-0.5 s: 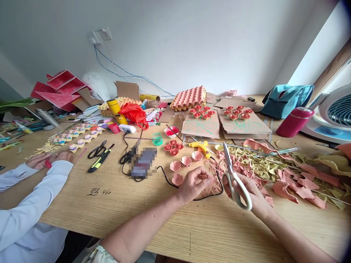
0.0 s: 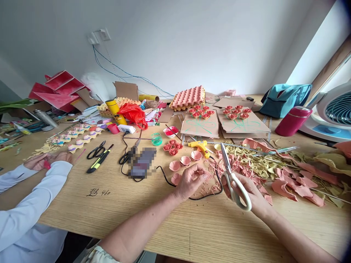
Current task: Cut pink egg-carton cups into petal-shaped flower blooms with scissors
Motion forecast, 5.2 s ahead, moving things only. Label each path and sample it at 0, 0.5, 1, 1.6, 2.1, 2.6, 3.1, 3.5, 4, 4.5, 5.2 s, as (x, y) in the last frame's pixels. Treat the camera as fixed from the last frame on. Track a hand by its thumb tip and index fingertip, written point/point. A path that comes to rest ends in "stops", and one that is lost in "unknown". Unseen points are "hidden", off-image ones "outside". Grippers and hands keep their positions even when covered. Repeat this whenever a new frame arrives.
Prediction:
white-handled scissors: (231, 178) (228, 177) (229, 170) (236, 163) (235, 161) (234, 164) (222, 169) (218, 174) (216, 176) (217, 178) (221, 175)
small pink egg-carton cup piece: (200, 172) (194, 162) (202, 171) (210, 177) (209, 175) (203, 175) (202, 172) (199, 166) (198, 168) (197, 170) (202, 168)
left hand: (211, 174)/(206, 177) (201, 162)/(199, 167) (212, 177)/(207, 170) (217, 182)/(214, 177) (212, 179)/(211, 181) (212, 177)/(209, 178) (212, 175)/(207, 175) (207, 170)/(205, 168) (208, 173)/(206, 172) (208, 175)/(207, 174) (208, 173)/(206, 175)
right hand: (230, 182)/(229, 192) (227, 181)/(226, 190) (219, 183)/(222, 177) (225, 180)/(225, 170) (222, 175)/(225, 169) (221, 177)/(225, 173) (221, 181)/(226, 181) (220, 185)/(225, 181) (219, 186)/(223, 182) (219, 189)/(225, 186) (222, 182)/(228, 186)

